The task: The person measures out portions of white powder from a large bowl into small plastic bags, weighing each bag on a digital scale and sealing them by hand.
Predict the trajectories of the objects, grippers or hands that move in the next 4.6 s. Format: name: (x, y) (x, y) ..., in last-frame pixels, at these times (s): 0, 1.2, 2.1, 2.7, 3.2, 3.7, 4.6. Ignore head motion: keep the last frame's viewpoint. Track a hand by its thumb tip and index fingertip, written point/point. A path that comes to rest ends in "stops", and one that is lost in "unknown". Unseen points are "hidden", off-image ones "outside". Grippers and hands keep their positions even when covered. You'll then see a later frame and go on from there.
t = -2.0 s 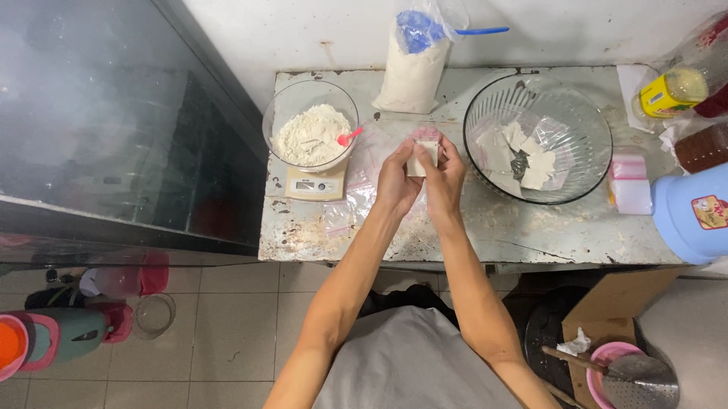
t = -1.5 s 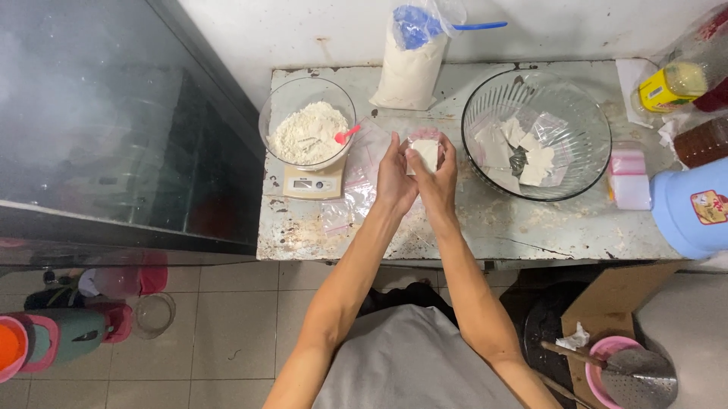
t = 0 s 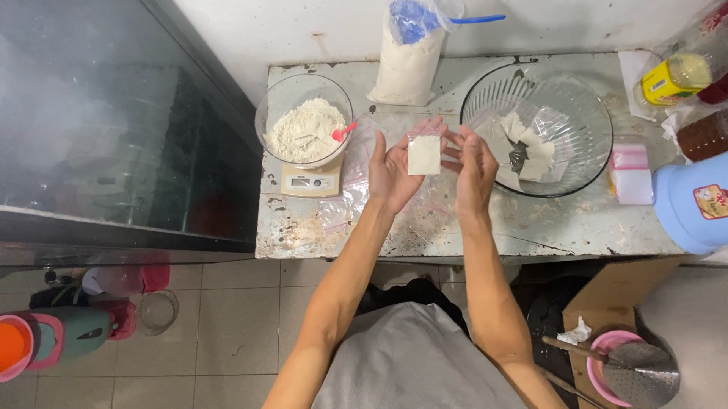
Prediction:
small zip bag of white powder: (424, 152) (521, 114) (508, 128) stops
small clear zip bag: hidden hidden (395, 178) (405, 163) (397, 163) (399, 136) (344, 131)
left hand: (376, 128)/(427, 118) (423, 124)/(427, 101) (384, 191)/(385, 179) (384, 175)/(379, 167) (386, 138)/(396, 137) (386, 136)/(393, 136) (338, 121)/(343, 119)
right hand: (473, 135)/(459, 127) (535, 106)/(534, 100) (404, 180)/(400, 165) (419, 153)/(414, 150) (408, 156)/(410, 154) (413, 127)/(409, 125) (349, 129)/(351, 128)

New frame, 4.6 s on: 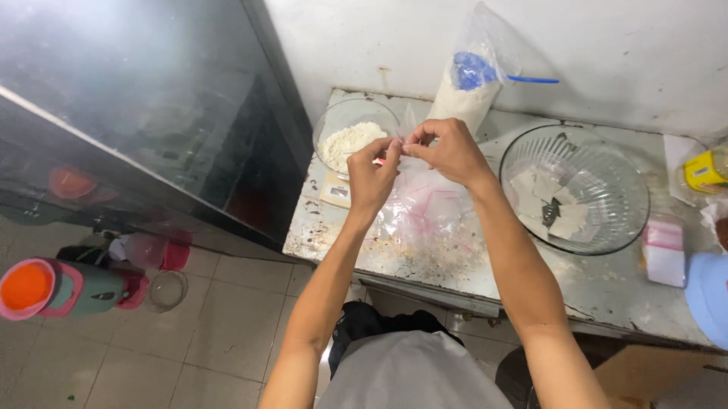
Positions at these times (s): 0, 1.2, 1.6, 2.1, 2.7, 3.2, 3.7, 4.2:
small clear zip bag: (403, 150) (351, 133) (358, 129) (354, 130) (313, 137) (302, 141) (320, 139) (346, 136)
small red plastic spoon: (388, 156) (388, 156) (388, 156) (388, 156) (380, 162) (350, 164) (371, 137) (376, 115)
left hand: (400, 140)/(404, 140) (363, 138)/(345, 110) (368, 137)/(355, 114) (360, 135)/(348, 117) (331, 134)/(312, 117) (319, 138)/(301, 121) (335, 140)/(318, 122) (358, 139)/(341, 120)
right hand: (407, 149)/(409, 149) (361, 129)/(351, 125) (360, 132)/(359, 124) (364, 120)/(359, 116) (384, 154)/(384, 154) (349, 163)/(348, 164) (368, 135)/(367, 133) (374, 118)/(368, 112)

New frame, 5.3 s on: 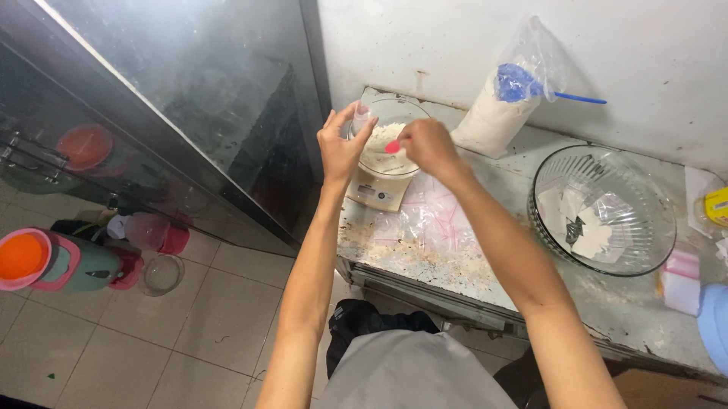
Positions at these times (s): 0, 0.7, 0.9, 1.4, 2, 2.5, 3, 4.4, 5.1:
small clear zip bag: (362, 120) (354, 123) (358, 125) (366, 127) (368, 125) (383, 129) (376, 132) (413, 136) (438, 136)
small red plastic spoon: (395, 145) (377, 155) (374, 155) (398, 139) (399, 133) (406, 112) (404, 108) (416, 157) (416, 157)
left hand: (378, 120)/(362, 100) (368, 126)/(352, 107) (372, 128)/(356, 109) (379, 130)/(364, 110) (382, 127)/(367, 106) (397, 131)/(385, 115) (392, 131)/(379, 112) (410, 128)/(409, 119) (435, 123)/(436, 117)
right hand: (401, 142)/(400, 143) (385, 153)/(378, 152) (382, 153)/(376, 154) (404, 138)/(399, 135) (405, 134)/(402, 127) (410, 107)/(407, 106) (416, 107)/(410, 111) (429, 121)/(428, 123) (452, 123)/(452, 119)

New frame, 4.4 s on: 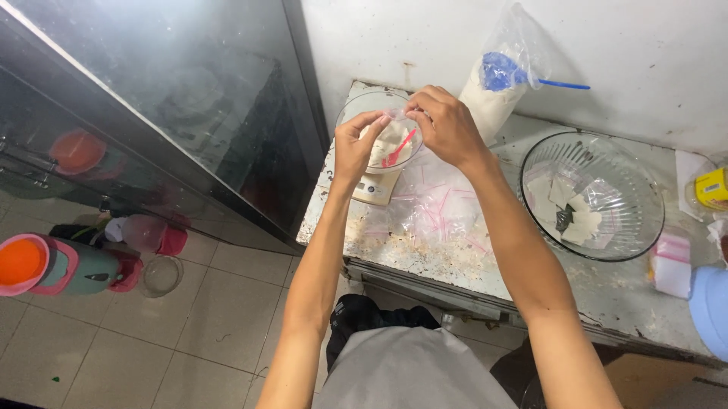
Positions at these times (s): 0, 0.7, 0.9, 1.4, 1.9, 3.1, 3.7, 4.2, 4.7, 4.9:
small clear zip bag: (394, 127) (418, 126) (425, 128) (458, 138) (513, 147) (468, 168) (463, 165) (464, 162) stops
left hand: (390, 119)/(389, 110) (413, 112)/(415, 106) (420, 112)/(423, 107) (456, 127)/(454, 124) (501, 123)/(521, 147) (459, 147)/(475, 153) (460, 151)/(469, 154) (449, 136)/(474, 143) (431, 132)/(478, 143) (431, 132)/(479, 139)
right hand: (409, 111)/(408, 113) (431, 112)/(432, 108) (435, 117)/(436, 114) (468, 129)/(472, 129) (531, 128)/(528, 132) (466, 162)/(473, 163) (472, 153)/(474, 160) (460, 165)/(485, 143) (468, 146)/(494, 136) (463, 157)/(497, 140)

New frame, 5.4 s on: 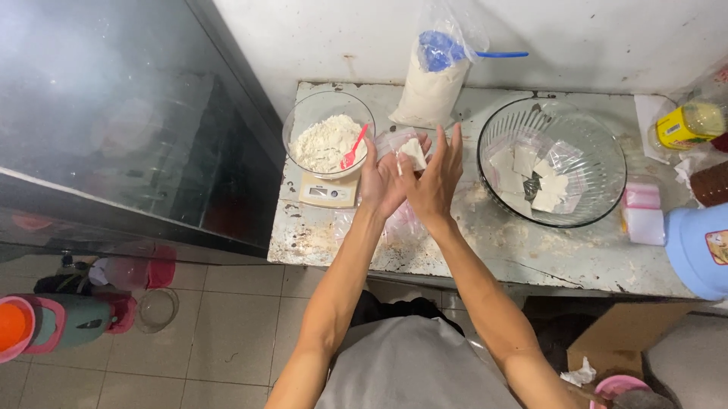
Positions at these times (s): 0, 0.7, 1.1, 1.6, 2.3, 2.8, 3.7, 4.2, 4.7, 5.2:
small clear zip bag: (411, 153) (408, 158) (410, 164) (407, 166) (407, 165) (408, 165) (423, 172) (420, 168) (418, 168) (431, 170)
left hand: (364, 131)/(421, 127) (410, 151)/(423, 146) (400, 152)/(413, 159) (399, 155)/(411, 159) (394, 143)/(423, 147) (401, 153)/(413, 157) (399, 142)/(445, 152) (376, 136)/(443, 147) (382, 156)/(421, 159) (427, 150)/(450, 145)
right hand: (401, 156)/(439, 127) (422, 145)/(453, 125) (406, 160)/(430, 134) (421, 155)/(429, 137) (420, 153)/(432, 137) (463, 147)/(433, 136) (441, 164)/(451, 144) (405, 197)/(422, 163) (397, 202)/(409, 166) (452, 172)/(465, 150)

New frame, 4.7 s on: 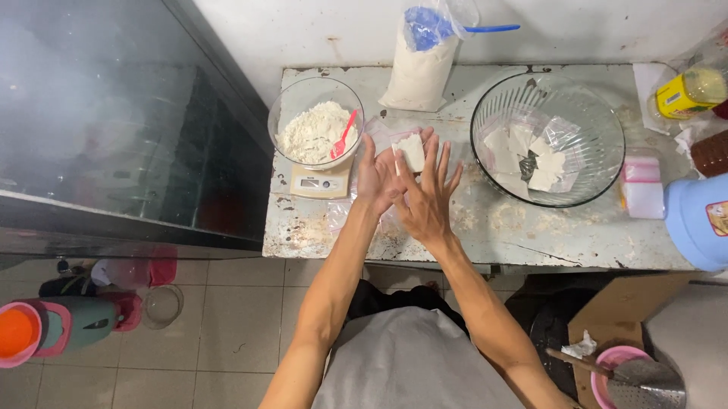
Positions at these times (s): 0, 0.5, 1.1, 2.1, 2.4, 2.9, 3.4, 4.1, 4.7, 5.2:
small clear zip bag: (408, 152) (420, 154) (462, 164) (508, 130) (506, 134) (503, 141) stops
empty clear zip bag: hidden hidden hidden hidden hidden (391, 177) (404, 178) (412, 170) (359, 156) (343, 147)
left hand: (370, 142)/(411, 143) (414, 134)/(438, 128) (451, 130)/(488, 149) (373, 146)/(389, 140) (383, 175)/(385, 160) (384, 181)/(388, 175) (402, 185)/(402, 166) (389, 159)/(382, 154) (359, 148)/(356, 143) (338, 140)/(341, 136)
right hand: (386, 190)/(397, 152) (441, 156)/(454, 131) (476, 145)/(474, 141) (508, 111)/(504, 107) (465, 125)/(463, 117) (395, 179)/(397, 170) (406, 175)/(404, 169) (425, 169)/(421, 165) (368, 145)/(365, 140) (350, 140)/(348, 138)

